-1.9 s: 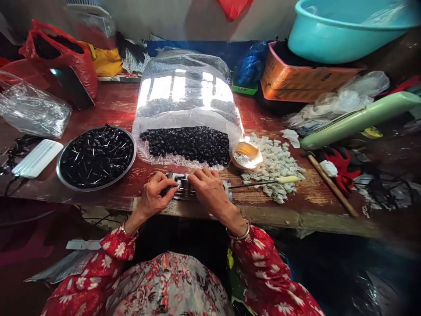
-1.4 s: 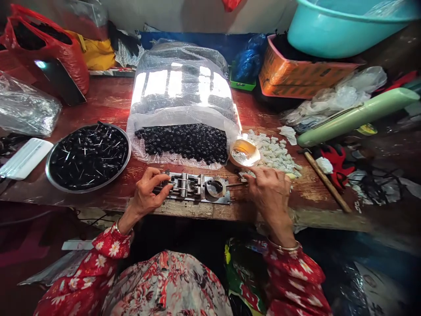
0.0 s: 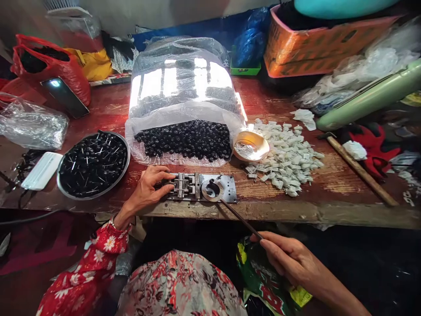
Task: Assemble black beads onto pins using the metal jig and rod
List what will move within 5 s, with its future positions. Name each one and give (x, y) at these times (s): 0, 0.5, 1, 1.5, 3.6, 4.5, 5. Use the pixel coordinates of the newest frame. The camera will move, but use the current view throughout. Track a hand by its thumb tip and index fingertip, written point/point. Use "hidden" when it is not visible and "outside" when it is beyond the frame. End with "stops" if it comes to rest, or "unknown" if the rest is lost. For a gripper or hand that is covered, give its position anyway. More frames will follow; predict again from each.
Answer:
metal lever rod with yellow handle: (246, 224) (240, 231) (232, 234) (213, 236) hidden (273, 175) (273, 175)
left hand: (172, 184)/(175, 178) (176, 196)/(175, 174) (178, 197)/(176, 172) (178, 198)/(176, 172) (66, 176)/(69, 177) unknown
right hand: (259, 238)/(250, 245) (249, 245)/(244, 258) (237, 249)/(235, 265) (213, 252)/(206, 260) unknown

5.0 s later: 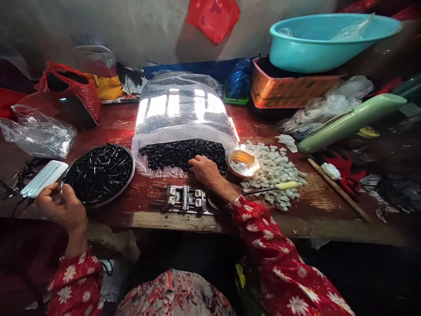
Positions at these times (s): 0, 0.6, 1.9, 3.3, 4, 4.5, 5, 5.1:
right hand: (191, 168)/(190, 167) (195, 172)/(195, 174) (200, 203)/(195, 201) (190, 174)/(186, 176) (200, 191)/(195, 192) (197, 192)/(192, 191) (197, 192)/(196, 194) (198, 192)/(196, 194)

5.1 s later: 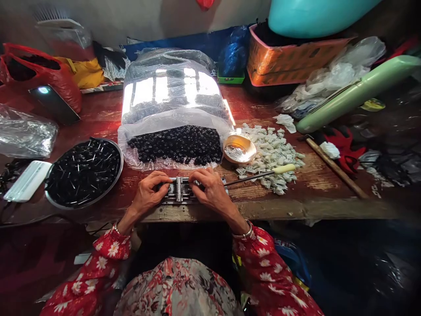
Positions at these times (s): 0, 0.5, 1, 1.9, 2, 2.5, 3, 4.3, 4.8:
metal lever rod with yellow handle: (261, 175) (261, 175) (261, 175) (261, 175) (261, 175) (261, 175) (261, 175) (261, 175) (252, 182)
right hand: (191, 183)/(189, 185) (190, 184)/(189, 184) (188, 182)/(187, 182) (238, 151)/(236, 154) (239, 151)/(236, 154) (226, 156)/(222, 159) (186, 181)/(182, 186) (207, 178)/(204, 178) (256, 185)/(259, 180)

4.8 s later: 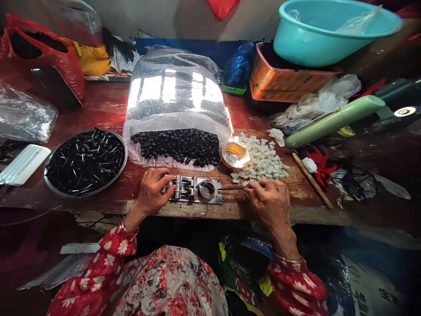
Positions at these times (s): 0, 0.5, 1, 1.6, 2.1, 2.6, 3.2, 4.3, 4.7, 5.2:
metal lever rod with yellow handle: (245, 186) (230, 222) (224, 224) (222, 227) (220, 228) (210, 230) (217, 227) (226, 225) (216, 229) (208, 229)
left hand: (174, 185)/(175, 179) (172, 194)/(170, 175) (175, 196)/(172, 176) (173, 191)/(172, 176) (173, 191)/(172, 177) (178, 202)/(171, 176) (169, 190)/(171, 182) (181, 190)/(182, 188) (172, 193)/(171, 176) (177, 202)/(171, 173)
right hand: (248, 189)/(250, 185) (233, 233)/(242, 250) (225, 238)/(231, 253) (223, 239)/(226, 254) (220, 240)/(222, 255) (207, 243)/(207, 259) (218, 241)/(219, 256) (227, 237)/(229, 250) (215, 242)/(214, 255) (206, 242)/(206, 259)

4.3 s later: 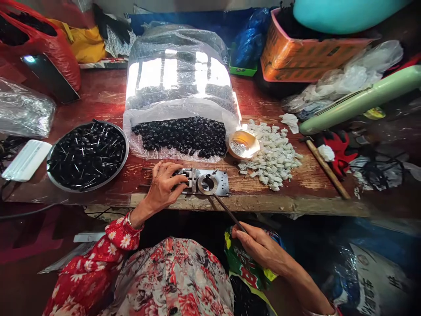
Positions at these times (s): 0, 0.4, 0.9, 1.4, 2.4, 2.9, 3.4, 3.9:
metal lever rod with yellow handle: (233, 218) (222, 222) (214, 222) (209, 222) hidden hidden (247, 185) (262, 171)
left hand: (185, 183)/(186, 180) (176, 186)/(175, 168) (182, 195)/(175, 166) (181, 193)/(175, 167) (178, 182)/(180, 180) (90, 172)/(87, 171) (82, 178)/(71, 177) (162, 156)/(162, 153)
right hand: (234, 230)/(236, 241) (222, 234)/(220, 246) (212, 234)/(212, 250) (203, 234)/(200, 247) unknown

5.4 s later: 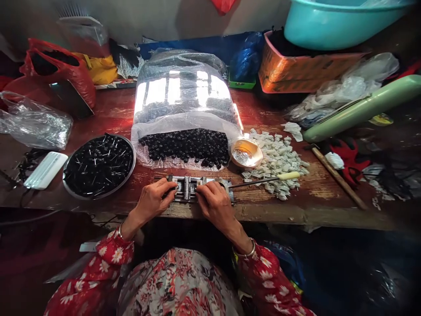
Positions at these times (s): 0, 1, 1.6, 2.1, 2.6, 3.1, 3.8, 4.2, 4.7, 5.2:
left hand: (174, 190)/(178, 186) (176, 193)/(179, 188) (176, 193)/(179, 189) (183, 161)/(187, 158) (182, 164)/(184, 163) (176, 183)/(181, 182) stops
right hand: (198, 192)/(196, 193) (198, 192)/(196, 195) (197, 191)/(195, 192) (206, 163)/(200, 162) (205, 172)/(203, 170) (197, 183)/(195, 183) (198, 183)/(195, 183) (199, 182)/(197, 183) (213, 172)/(210, 172) (244, 153)/(239, 155)

